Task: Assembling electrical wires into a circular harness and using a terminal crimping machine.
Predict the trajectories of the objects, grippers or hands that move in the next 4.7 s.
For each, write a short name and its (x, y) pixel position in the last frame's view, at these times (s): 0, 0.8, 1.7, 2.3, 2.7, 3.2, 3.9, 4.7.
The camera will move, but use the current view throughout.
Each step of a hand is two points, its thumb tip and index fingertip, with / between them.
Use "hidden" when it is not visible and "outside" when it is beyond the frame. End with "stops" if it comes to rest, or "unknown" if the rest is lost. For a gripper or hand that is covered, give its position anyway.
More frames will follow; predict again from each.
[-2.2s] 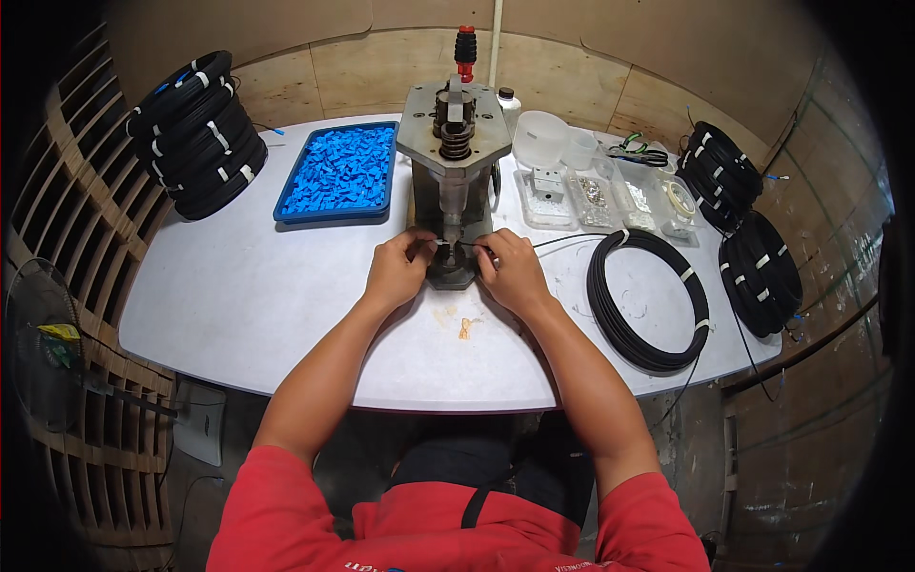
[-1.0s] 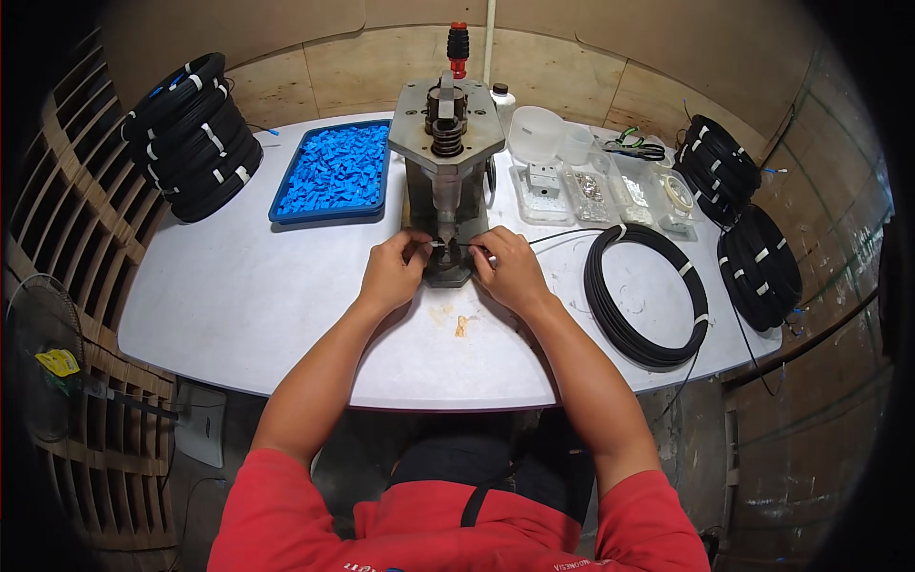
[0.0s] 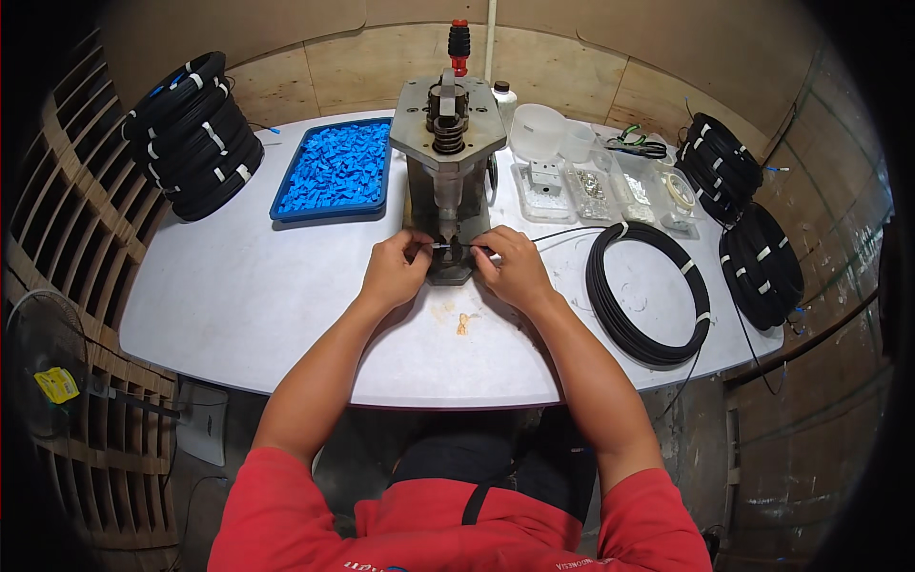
black cable end with white connector and blue boot: (462, 246) (463, 252) (470, 263) (469, 257) stops
left hand: (427, 248)/(428, 241) (430, 250)/(428, 247) (439, 264)/(437, 262) (441, 263)/(438, 255) (441, 263)/(440, 250) stops
right hand: (476, 253)/(475, 245) (480, 257)/(479, 254) (491, 270)/(489, 262) (490, 264)/(490, 257) stops

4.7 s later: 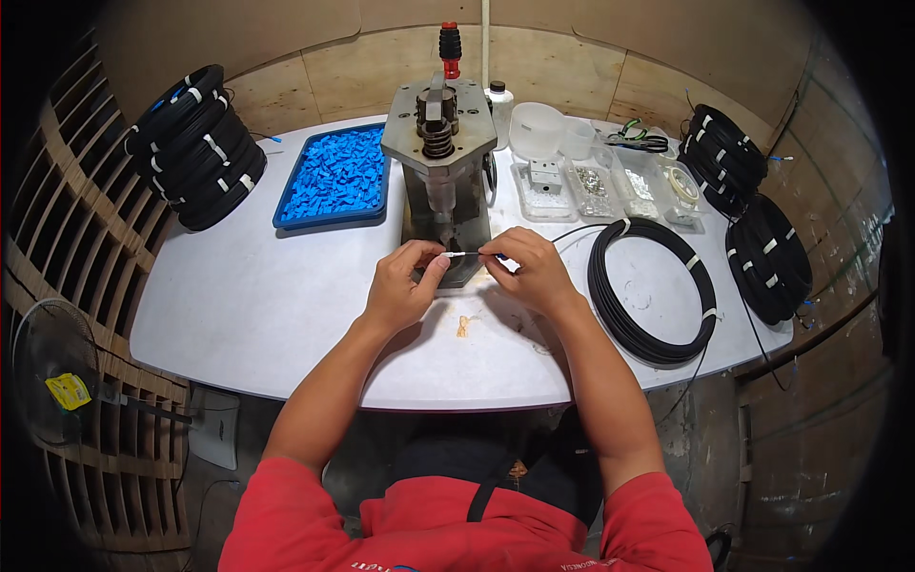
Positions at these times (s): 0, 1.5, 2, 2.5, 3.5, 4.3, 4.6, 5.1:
black cable end with white connector and blue boot: (467, 253) (468, 256) (468, 256) (465, 255) (466, 254) (542, 187) (573, 154) (580, 172)
left hand: (444, 260)/(441, 255) (442, 260)/(441, 252) (443, 260)/(441, 258) (442, 259)/(439, 258) (441, 259)/(439, 255) (524, 208)/(522, 202) (569, 160)/(569, 165) (580, 171)/(583, 183)
right hand: (485, 261)/(486, 254) (483, 262)/(488, 258) (482, 261)/(486, 257) (482, 259)/(484, 257) (482, 260)/(482, 255) (543, 202)/(541, 205) (575, 171)/(561, 177) (586, 185)/(568, 196)

